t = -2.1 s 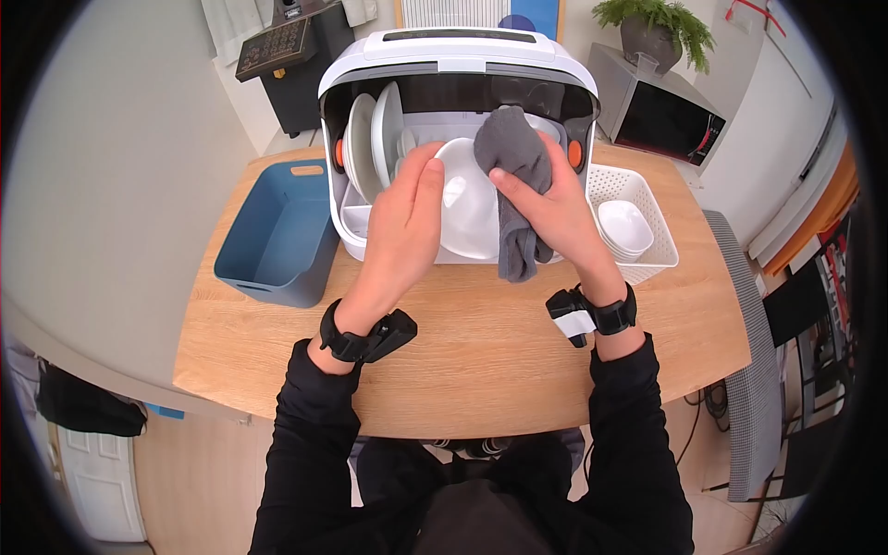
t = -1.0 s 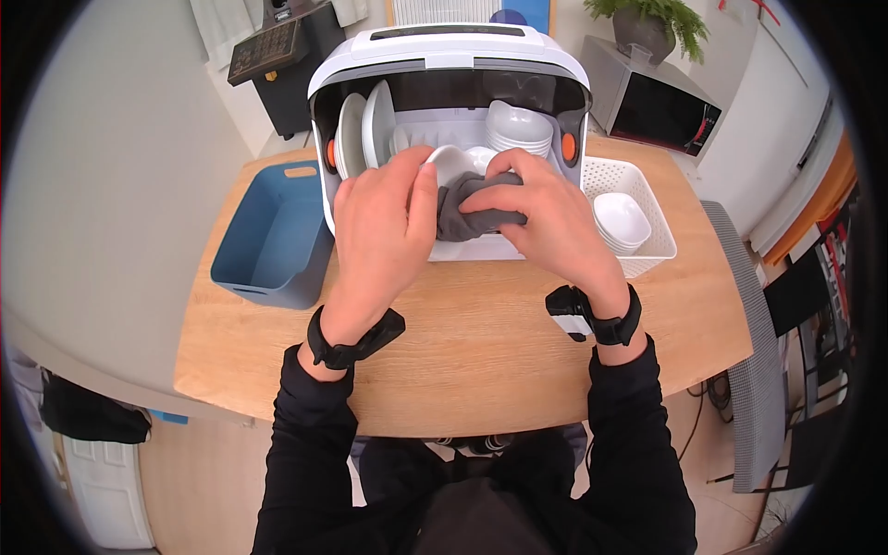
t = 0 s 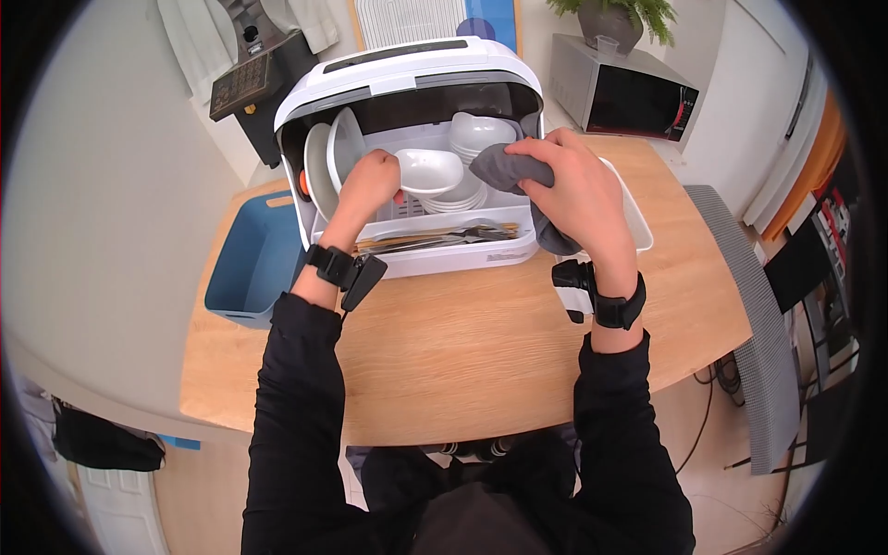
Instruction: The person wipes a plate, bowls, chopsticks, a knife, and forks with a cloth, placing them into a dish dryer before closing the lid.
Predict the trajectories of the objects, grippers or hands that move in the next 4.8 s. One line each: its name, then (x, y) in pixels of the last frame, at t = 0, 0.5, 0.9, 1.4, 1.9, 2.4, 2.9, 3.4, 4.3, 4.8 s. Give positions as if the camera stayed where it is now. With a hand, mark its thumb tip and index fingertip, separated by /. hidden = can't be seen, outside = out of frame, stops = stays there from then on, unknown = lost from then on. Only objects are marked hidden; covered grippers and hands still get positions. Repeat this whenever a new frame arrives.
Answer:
gray cloth: (513, 173) (523, 171) (518, 171) (518, 169) (604, 186) (634, 218) (633, 219) (641, 205) (399, 236) (406, 218)
small white bowl: (592, 215) (592, 215) (592, 215) (592, 215) (592, 215) (592, 215) (601, 213) (567, 205) (353, 240) (393, 264)
left hand: (389, 159)/(398, 169) (420, 165)/(416, 169) (433, 170)/(426, 166) (429, 169)/(424, 161) (519, 200)/(522, 194) (575, 203)/(564, 194) (572, 199)/(562, 187) (532, 182)/(521, 166) (339, 190)/(335, 181) (372, 219)/(374, 215)
right hand: (533, 184)/(517, 157) (539, 180)/(526, 150) (536, 182)/(522, 150) (536, 179)/(523, 149) (615, 192)/(608, 162) (646, 207)/(637, 189) (641, 211)/(636, 189) (646, 194)/(649, 169) (393, 220)/(373, 192) (429, 217)/(395, 219)

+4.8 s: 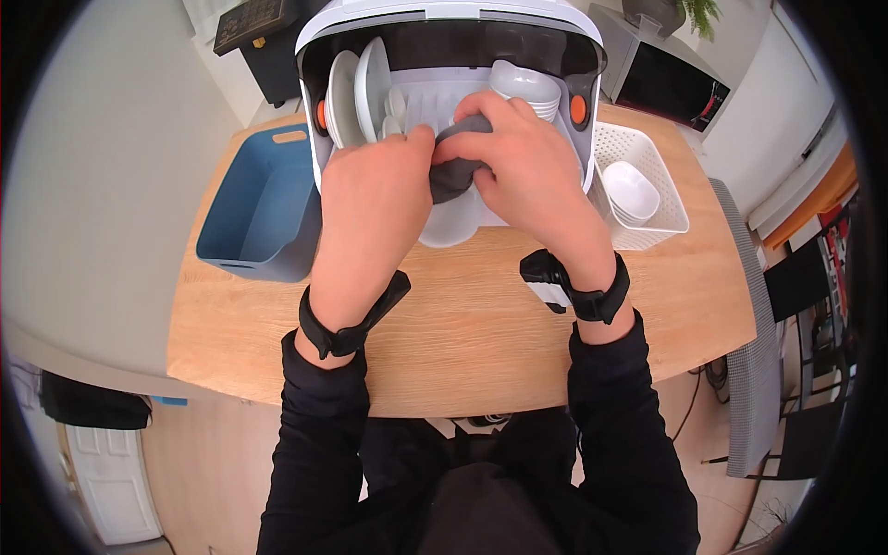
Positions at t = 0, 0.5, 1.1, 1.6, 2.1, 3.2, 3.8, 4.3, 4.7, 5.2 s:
gray cloth: (458, 160) (467, 234) (458, 228) (509, 132) (500, 178) (501, 134) (503, 116) (457, 141) (510, 115) (494, 121)
small white bowl: (447, 211) (431, 193) (421, 205) (460, 182) (425, 115) (428, 113) (446, 124) (438, 185) (456, 133) (451, 159)
left hand: (417, 156)/(418, 152) (401, 161)/(393, 158) (394, 163)/(391, 157) (427, 134)/(426, 117) (370, 95)/(362, 86) (384, 128)/(371, 89) (395, 126)/(392, 92) (402, 177)/(403, 152) (419, 158)/(391, 153) (423, 146)/(400, 131)
right hand: (485, 161)/(446, 159) (469, 221)/(447, 199) (483, 227)/(447, 206) (487, 132)/(471, 79) (452, 138)/(465, 84) (470, 159)/(482, 48) (464, 118)/(491, 55) (449, 159)/(444, 99) (481, 110)/(507, 61) (468, 131)/(482, 65)

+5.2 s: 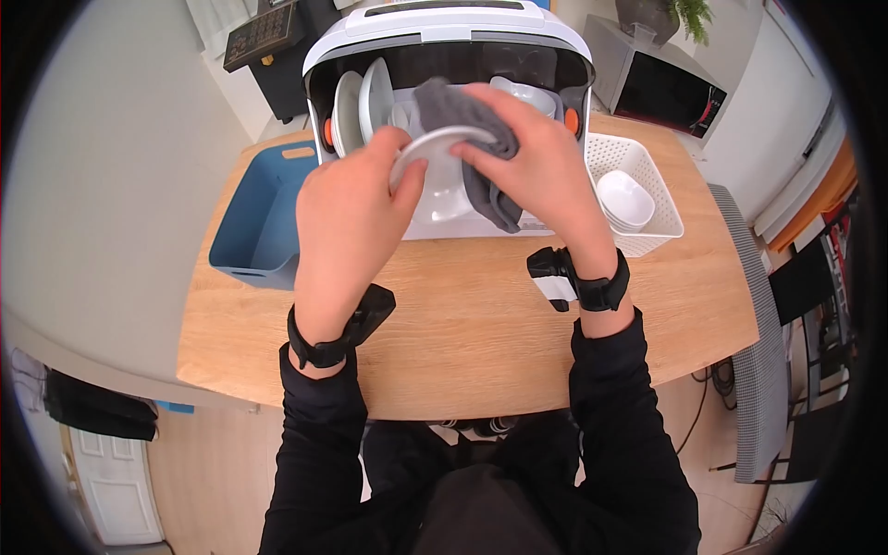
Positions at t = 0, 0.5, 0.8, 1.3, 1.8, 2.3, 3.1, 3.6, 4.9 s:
gray cloth: (481, 139) (468, 137) (498, 136) (517, 167) (549, 126) (569, 99) (585, 118) (592, 119) (592, 136)
small white bowl: (444, 175) (447, 179) (440, 147) (464, 167) (460, 158) (475, 125) (491, 137) stops
left hand: (417, 163)/(396, 150) (414, 169)/(400, 164) (391, 133)/(405, 108) (406, 134)/(438, 105) (432, 158)/(420, 154) (453, 116)/(450, 122) (496, 133)/(466, 105) (508, 168)/(490, 106) (520, 243)/(536, 202)
right hand: (458, 148)/(469, 86) (458, 159)/(458, 96) (484, 131)/(484, 78) (490, 106)/(473, 116) (544, 103)/(563, 87) (575, 104)/(597, 68) (593, 123)/(599, 87) (598, 124)/(605, 87) (601, 149)/(604, 101)

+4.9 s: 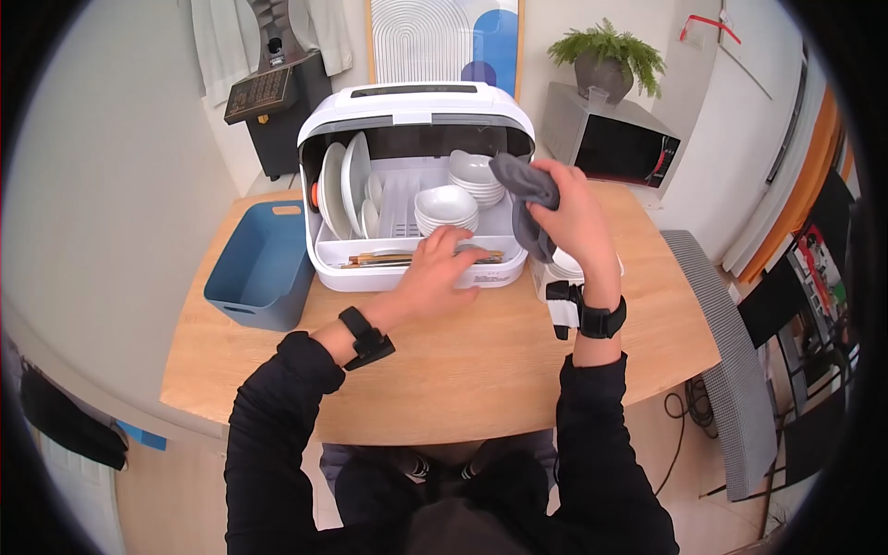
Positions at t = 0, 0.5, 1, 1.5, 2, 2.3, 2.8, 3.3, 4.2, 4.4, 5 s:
gray cloth: (527, 197) (604, 252) (602, 258) (603, 252) (578, 189) (430, 195) (397, 214) (396, 241) (407, 270) (420, 239) (453, 230)
small white bowl: (565, 261) (565, 261) (565, 261) (588, 241) (500, 235) (363, 236) (346, 218) (364, 217) (365, 207) (366, 221) (362, 222)
left hand: (471, 290)/(484, 255) (552, 244)/(552, 239) (543, 237)/(544, 235) (554, 229)/(547, 218) (460, 221)/(454, 204) (365, 229)/(363, 214) (360, 219)/(361, 201) (361, 226)/(361, 212) (360, 224)/(356, 205) (362, 229)/(362, 210) (358, 226)/(364, 208)
right hand: (535, 207)/(537, 167) (606, 249)/(616, 222) (605, 252)/(612, 231) (610, 243)/(617, 228) (586, 187)/(604, 172) (441, 217)/(441, 194) (411, 241)/(393, 218) (419, 266)/(401, 258) (415, 268)/(395, 235) (432, 244)/(408, 208) (462, 221)/(447, 187)

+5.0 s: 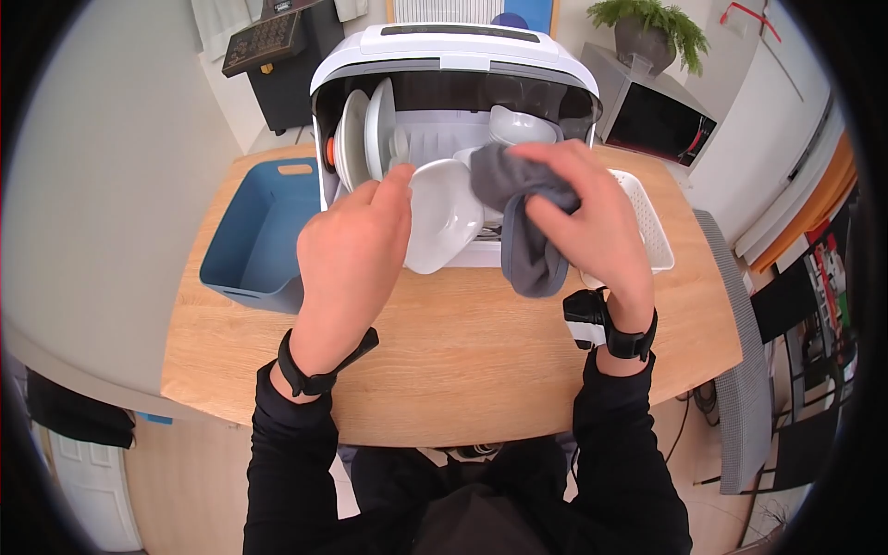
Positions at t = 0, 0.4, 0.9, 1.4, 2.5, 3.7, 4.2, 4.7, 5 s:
gray cloth: (524, 211) (491, 212) (507, 180) (522, 172) (471, 196) (484, 150) (486, 161) (547, 153) (482, 184)
small white bowl: (440, 214) (450, 248) (458, 201) (466, 188) (457, 219) (462, 207) (463, 218) (456, 193) (447, 208)
left hand: (398, 199)/(406, 175) (441, 215)/(448, 190) (427, 214)/(419, 195) (438, 209)/(423, 190) (424, 218)/(423, 210) (432, 193)/(457, 217) (426, 188)/(452, 196) (393, 166)/(418, 190) (408, 176)/(422, 191)
right hand: (536, 201)/(519, 155) (491, 219)/(478, 155) (506, 186)/(515, 130) (520, 168)/(538, 115) (485, 218)/(469, 159) (504, 195)/(492, 143) (503, 197)/(492, 153) (552, 162)/(555, 108) (484, 183)/(489, 132)

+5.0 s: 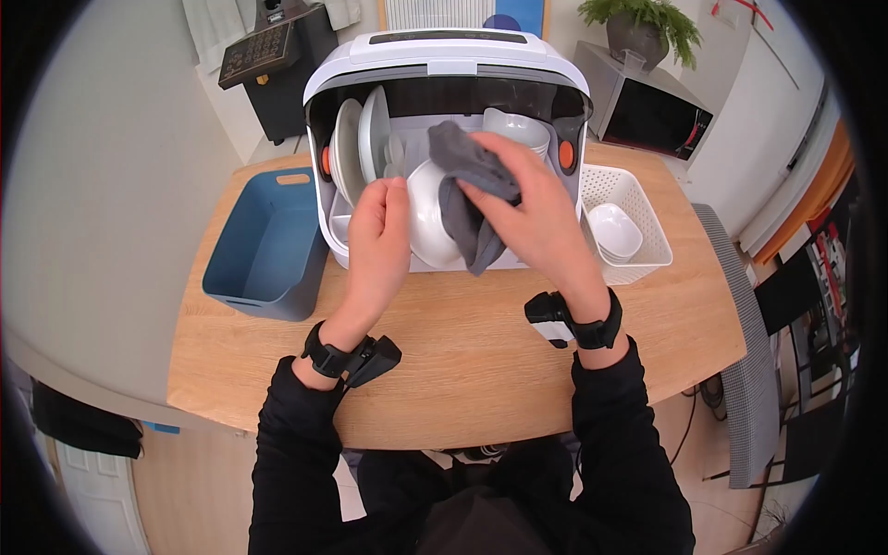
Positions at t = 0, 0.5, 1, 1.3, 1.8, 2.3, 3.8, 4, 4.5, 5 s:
gray cloth: (470, 187) (473, 186) (505, 191) (527, 197) (499, 175) (451, 190) (563, 165) (569, 150) (583, 137) (587, 137)
small white bowl: (437, 212) (435, 210) (472, 193) (482, 196) (448, 172) (454, 220) (460, 158) (476, 161) (481, 167) (483, 167)
left hand: (399, 182)/(414, 196) (406, 201)/(416, 207) (469, 238)/(465, 226) (447, 243)/(465, 234) (451, 212)/(415, 169) (415, 241)/(434, 195) (427, 167)/(435, 160) (448, 164)/(451, 167) (456, 166)/(447, 170) (457, 166)/(436, 147)
right hand: (473, 186)/(476, 136) (457, 184)/(467, 131) (505, 136)/(490, 135) (516, 150)/(497, 144) (485, 161)/(499, 135) (465, 211)/(453, 161) (557, 166)/(565, 127) (569, 150)/(580, 113) (587, 140)/(602, 101) (589, 139)/(604, 98)

